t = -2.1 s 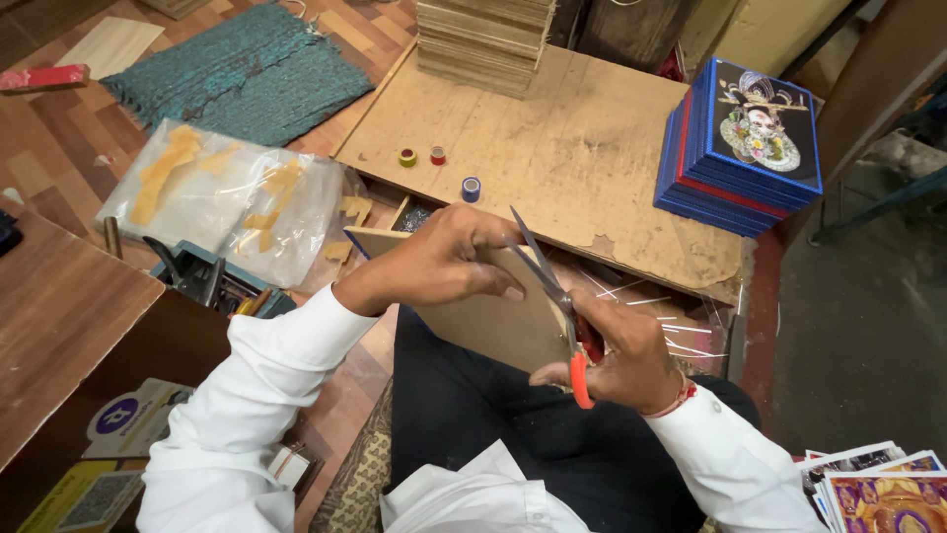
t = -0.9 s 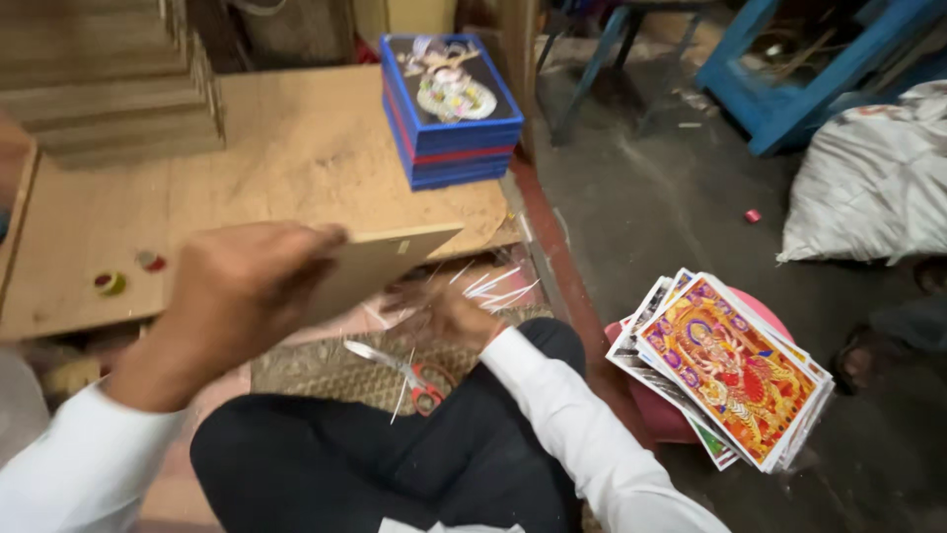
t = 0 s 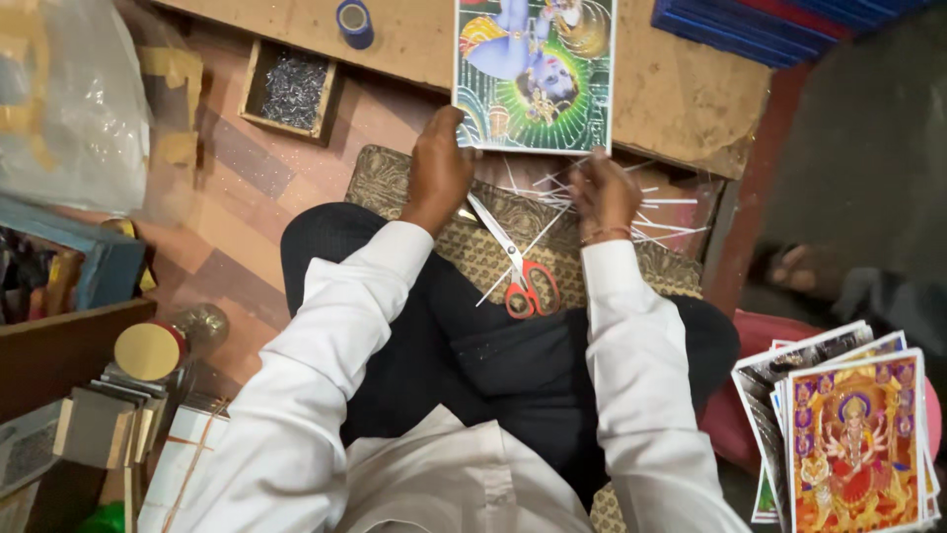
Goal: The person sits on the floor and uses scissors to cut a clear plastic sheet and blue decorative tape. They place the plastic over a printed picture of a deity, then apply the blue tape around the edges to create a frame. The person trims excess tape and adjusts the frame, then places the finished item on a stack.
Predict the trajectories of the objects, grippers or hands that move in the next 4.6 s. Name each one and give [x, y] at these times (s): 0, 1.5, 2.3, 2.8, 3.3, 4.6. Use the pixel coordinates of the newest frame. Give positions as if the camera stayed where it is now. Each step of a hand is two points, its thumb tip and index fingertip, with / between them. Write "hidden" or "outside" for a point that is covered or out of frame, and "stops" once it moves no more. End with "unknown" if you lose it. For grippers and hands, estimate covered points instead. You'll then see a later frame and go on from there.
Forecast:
board with green Krishna picture: [533, 62] [540, 89] stops
roll of blue dotted tape: [355, 22] [529, 214] [527, 218] [425, 184] [435, 179] [449, 164]
left hand: [466, 149]/[462, 117] [529, 260]/[529, 244] [534, 257]/[520, 239] [465, 186]/[431, 195] [473, 162]/[461, 154] [479, 152]/[463, 136]
right hand: [601, 147]/[593, 153] [551, 270]/[556, 240] [548, 231]/[551, 232] [607, 184]/[607, 193] [618, 168]/[615, 178] [621, 152]/[620, 163]

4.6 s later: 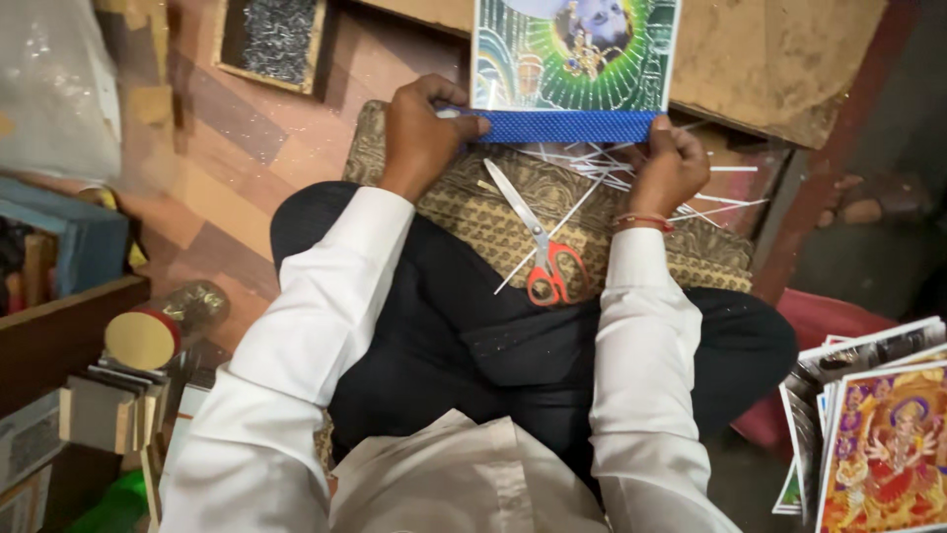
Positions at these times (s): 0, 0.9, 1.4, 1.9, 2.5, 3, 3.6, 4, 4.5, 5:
orange-handled scissors: [539, 235] [539, 235] [539, 235] [539, 235] [539, 235] [532, 228] [512, 261] [474, 222] [472, 215] [488, 255]
roll of blue dotted tape: [453, 121] [448, 108] [448, 124] [432, 138] [436, 143] [438, 150] [435, 156] [440, 157] [437, 159] hidden
left hand: [482, 122]/[462, 102] [471, 97]/[459, 91] [475, 105]/[466, 101] [458, 122]/[453, 118] [449, 125]/[447, 124] [433, 141]/[425, 104] [430, 140]/[450, 102] [438, 142]/[453, 101] [438, 139]/[453, 104] outside
right hand: [664, 119]/[660, 133] [657, 109]/[652, 127] [658, 121]/[662, 115] [536, 163]/[527, 127] [596, 177]/[620, 124] [503, 311]/[517, 288] [487, 314]/[472, 311] [434, 289]/[430, 269] [433, 285]/[437, 259] [476, 289]/[489, 258]

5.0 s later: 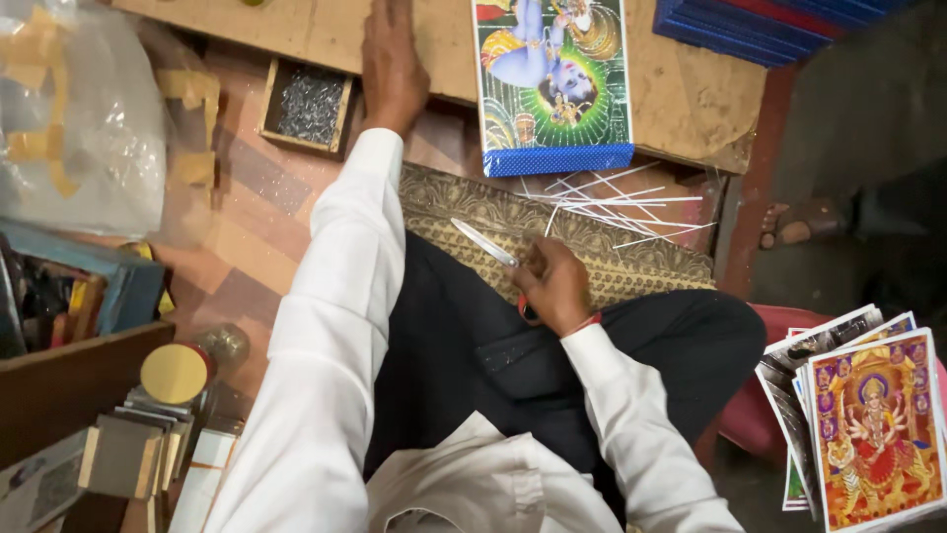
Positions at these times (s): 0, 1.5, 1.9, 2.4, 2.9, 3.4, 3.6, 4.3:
orange-handled scissors: [511, 262] [525, 282] stops
board with green Krishna picture: [552, 74] [580, 156] [582, 170] [586, 170] [579, 166] [579, 168] [599, 189] [580, 157]
left hand: [408, 44]/outside [528, 158]/[522, 134] [537, 142]/[525, 150] [533, 156]/[512, 165] [536, 151]/[519, 159] [535, 149]/[519, 161] [534, 155]/[519, 170] [533, 135]/[519, 152]
right hand: [516, 272]/[525, 246] [671, 190]/[681, 173] [700, 178]/[697, 178] [688, 191]/[688, 193] [611, 177]/[625, 170] [643, 194]/[662, 160] [573, 246]/[566, 216] [634, 191]/[658, 156]

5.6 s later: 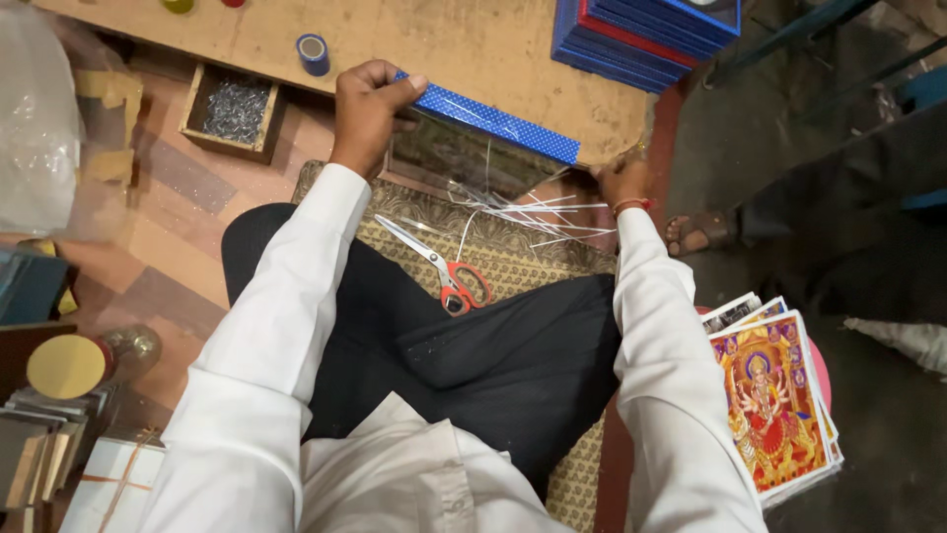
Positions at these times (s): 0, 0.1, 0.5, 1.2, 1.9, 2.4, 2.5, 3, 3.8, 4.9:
board with green Krishna picture: [476, 151] [482, 153] [476, 158] [461, 152] [460, 147] [446, 145] [445, 146] [444, 143] [475, 143] [460, 128]
left hand: [419, 80]/[408, 94] [423, 79]/[413, 93] [417, 82]/[409, 96] [408, 81]/[388, 102] [408, 79]/[390, 100] [405, 76]/[383, 99] [404, 75]/[382, 99] [404, 72]/[383, 97] [419, 78]/[406, 94] [424, 55]/[412, 59]
right hand: [592, 162]/[609, 160] [584, 169]/[589, 171] [605, 133]/[607, 133] [518, 48]/[525, 50] outside [508, 35]/[512, 33] [507, 36]/[511, 33] [506, 30]/[508, 27] [582, 133]/[582, 121] [476, 70]/[484, 65]

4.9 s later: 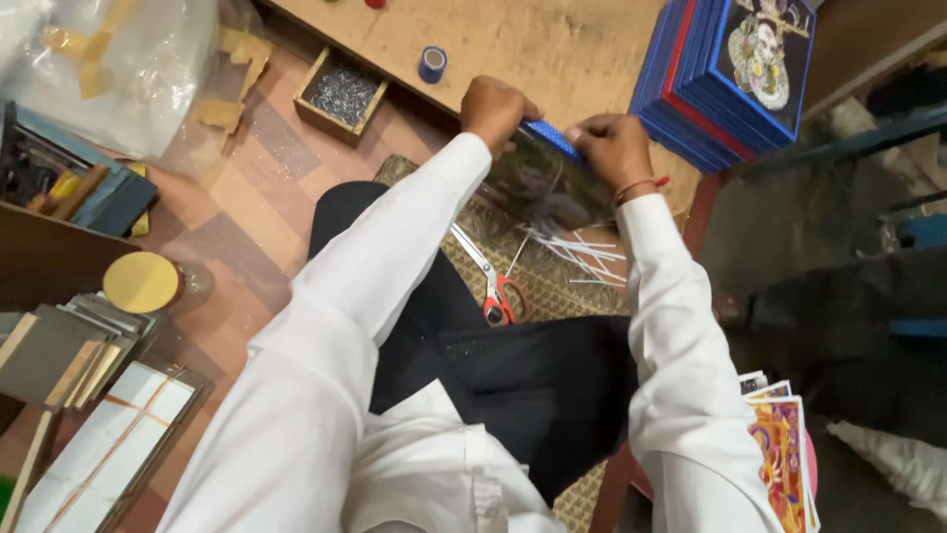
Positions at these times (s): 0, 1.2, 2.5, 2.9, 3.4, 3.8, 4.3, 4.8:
board with green Krishna picture: [547, 172] [575, 198] [581, 197] [578, 186] [570, 180] [574, 184] [574, 187] [573, 195]
left hand: [539, 107]/[526, 108] [572, 178]/[592, 125] [621, 143]/[603, 129] [586, 157]/[588, 149] [540, 129]/[538, 112] [588, 158]/[583, 146] [579, 160]/[602, 143] [576, 171]/[597, 154]
right hand: [574, 129]/[581, 127] [638, 205]/[632, 202] [620, 186]/[627, 169] [597, 172]/[610, 157] [648, 196]/[647, 190] [586, 202]/[604, 214] [527, 205]/[544, 204] [511, 227]/[537, 208]

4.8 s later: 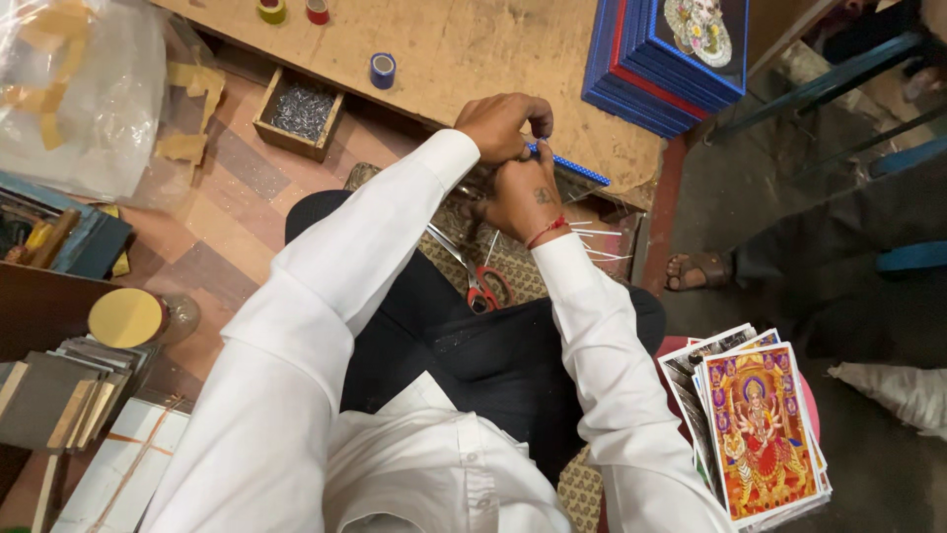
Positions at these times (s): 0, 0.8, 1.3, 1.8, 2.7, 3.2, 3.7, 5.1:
board with green Krishna picture: [524, 175] [525, 175] [529, 177] [526, 181] [528, 173] [534, 159] [528, 158] [500, 123]
roll of blue dotted tape: [382, 70] [382, 70] [382, 70] [382, 70] [382, 70] [382, 70] [382, 70] [396, 55]
left hand: [523, 152]/[539, 133] [529, 148]/[537, 124] [551, 141]/[545, 137] [541, 137]/[531, 133] [534, 148]/[531, 141] [489, 112]/[489, 108] [494, 99]/[484, 103] [397, 81]/[390, 46]
right hand: [471, 213]/[494, 192] [521, 188]/[534, 182] [550, 162]/[565, 141] [552, 166]/[557, 142] [549, 152]/[550, 136] [605, 156]/[607, 146] [579, 124]/[609, 130] [588, 164]/[568, 161]

